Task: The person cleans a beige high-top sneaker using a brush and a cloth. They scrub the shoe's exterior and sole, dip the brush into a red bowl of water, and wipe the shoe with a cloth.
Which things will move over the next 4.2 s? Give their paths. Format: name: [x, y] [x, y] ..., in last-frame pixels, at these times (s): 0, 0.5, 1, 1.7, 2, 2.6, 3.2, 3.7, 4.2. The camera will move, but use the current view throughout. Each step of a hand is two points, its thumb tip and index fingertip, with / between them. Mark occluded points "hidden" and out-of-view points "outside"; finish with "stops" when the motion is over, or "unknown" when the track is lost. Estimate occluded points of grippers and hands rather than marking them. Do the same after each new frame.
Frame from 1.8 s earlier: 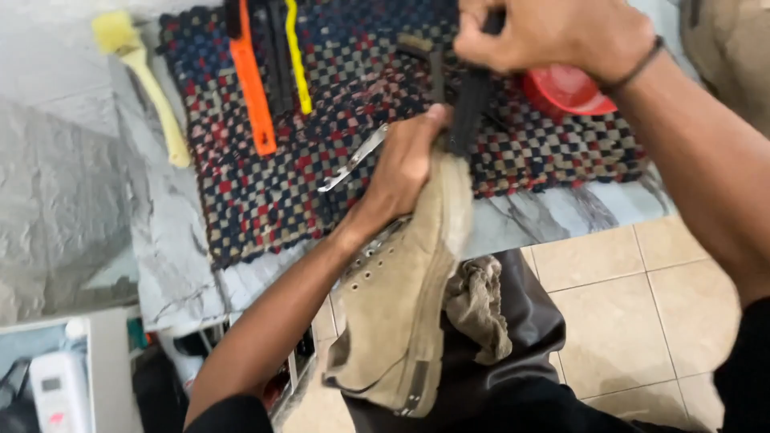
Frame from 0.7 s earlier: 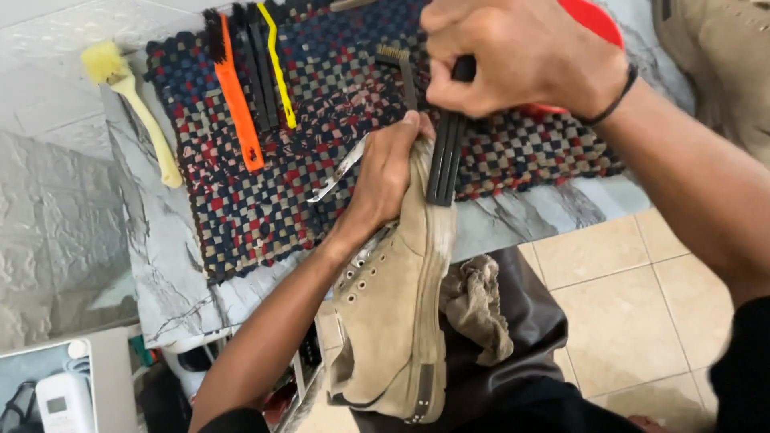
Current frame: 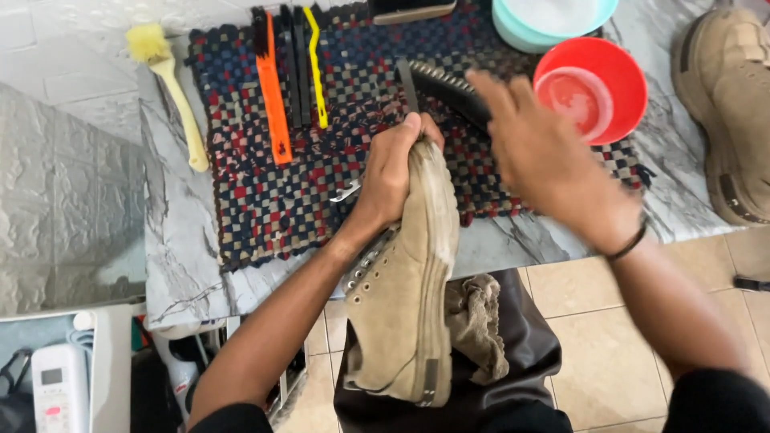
large black scrub brush: [467, 101] [386, 114] stops
beige cloth: [478, 325] [476, 302] [612, 255] [449, 241] [433, 215] [433, 187] [533, 213] [517, 343] [471, 322]
left hand: [414, 119]/[441, 159] [415, 115]/[446, 153] [415, 120]/[447, 154] [417, 124]/[444, 160] [415, 124]/[442, 158] [414, 120]/[438, 162] [420, 116]/[449, 156] [419, 117]/[449, 156] [420, 146]/[436, 158]
right hand: [497, 125]/[477, 72] [457, 350]/[450, 325] [677, 258]/[731, 245] [461, 223]/[454, 194] [453, 210]/[433, 174] [453, 188]/[439, 156] [549, 245]/[507, 211] [553, 340]/[517, 338] [459, 359]/[445, 342]

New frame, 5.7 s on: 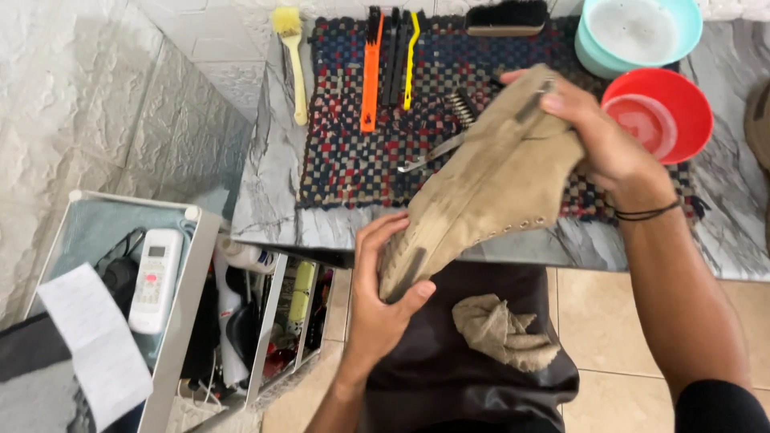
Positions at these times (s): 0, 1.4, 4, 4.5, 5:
beige high-top sneaker: [493, 180] [462, 160] [459, 150] [459, 150] [463, 180]
large black scrub brush: [461, 111] [672, 23] hidden [715, 123] [596, 114]
left hand: [429, 279]/[405, 223] [455, 241]/[400, 199] [420, 215]/[391, 167] [418, 13]/[465, 28] [485, 79]/[495, 95]
right hand: [540, 102]/[503, 83] [687, 45]/[685, 27] unknown

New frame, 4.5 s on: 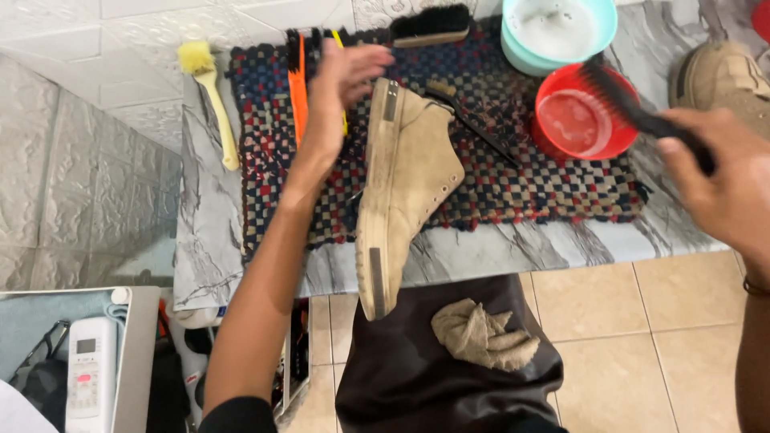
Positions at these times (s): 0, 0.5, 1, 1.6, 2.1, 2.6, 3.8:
beige high-top sneaker: [403, 186] [410, 217] [404, 221] [405, 221] [402, 229] [409, 228] [420, 228]
large black scrub brush: [647, 120] [535, 131] [438, 151] [432, 154] [424, 196] [427, 183] [441, 115]
left hand: [326, 52]/[384, 54] [414, 108]/[429, 119] [409, 114]/[420, 119] [410, 114]/[423, 123] [409, 113]/[420, 126] [410, 111]/[417, 127] [409, 110]/[422, 134]
right hand: [667, 143]/[662, 118] [551, 88]/[564, 103] [423, 84]/[458, 104] [434, 82]/[447, 102] [414, 118]/[444, 111] [418, 106]/[432, 119] [422, 93]/[439, 97]

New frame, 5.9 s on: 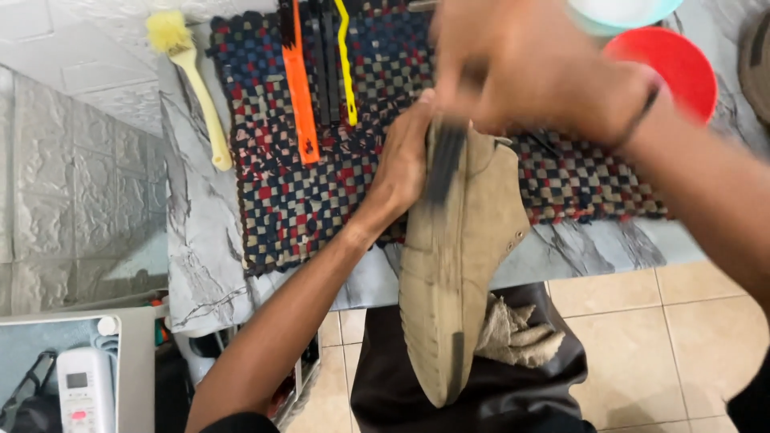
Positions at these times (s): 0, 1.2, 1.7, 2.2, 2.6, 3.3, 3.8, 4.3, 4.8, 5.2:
large black scrub brush: [455, 132] [455, 83] [457, 89] [460, 96] [462, 102] [465, 194] [478, 159] [486, 121] [468, 146] [458, 160]
left hand: [424, 99]/[447, 131] [427, 97]/[460, 130] [425, 90]/[459, 118] [427, 92]/[461, 123] [428, 95]/[467, 118] [426, 100]/[455, 130] [433, 95]/[473, 106] [430, 93]/[465, 128] [429, 93]/[446, 130] [434, 106]/[449, 131]
right hand: [426, 94]/[463, 112] [456, 34]/[458, 33] unknown

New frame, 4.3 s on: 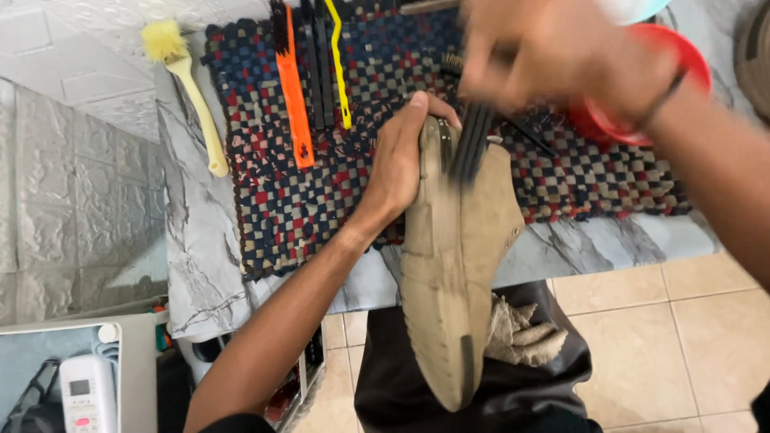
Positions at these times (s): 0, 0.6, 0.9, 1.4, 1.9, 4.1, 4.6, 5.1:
large black scrub brush: [478, 123] [459, 148] [448, 162] [439, 140] hidden [529, 127] stops
beige cloth: [523, 336] [523, 336] [523, 336] [523, 336] [523, 336] [663, 214] [531, 303] [487, 217]
left hand: [419, 96]/[456, 130] [419, 96]/[438, 133] [425, 109]/[441, 133] [429, 119]/[449, 126] [420, 97]/[462, 125] [400, 93]/[440, 96] [399, 91]/[441, 98] [403, 94]/[445, 103]
right hand: [452, 92]/[473, 96] [441, 77]/[477, 82] [425, 98]/[454, 102] [423, 84]/[450, 93] unknown

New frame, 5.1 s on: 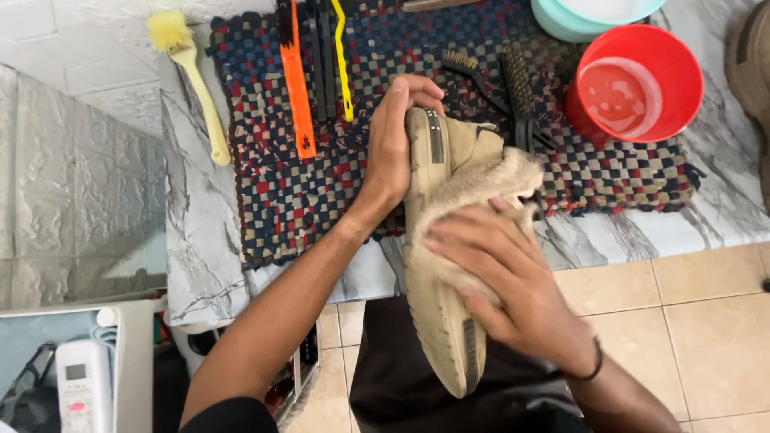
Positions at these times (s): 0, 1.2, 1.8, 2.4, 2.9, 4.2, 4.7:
beige high-top sneaker: [457, 247] [462, 270] [426, 233] [428, 226] [419, 227] [439, 242] [437, 242]
large black scrub brush: [522, 118] [522, 118] [522, 118] [522, 118] [527, 134] outside [707, 80]
beige cloth: [481, 210] [510, 326] stops
left hand: [400, 87]/[441, 99] [260, 401]/[224, 309] [424, 371]/[345, 328] [396, 255]/[397, 280] [404, 256]/[409, 226] [450, 278]/[438, 237] [451, 278]/[427, 235]
right hand: [466, 280]/[446, 244] [652, 244]/[572, 192] [443, 256]/[496, 160] [515, 169]/[539, 121] [528, 181]/[549, 144] outside [760, 90]/[734, 71]

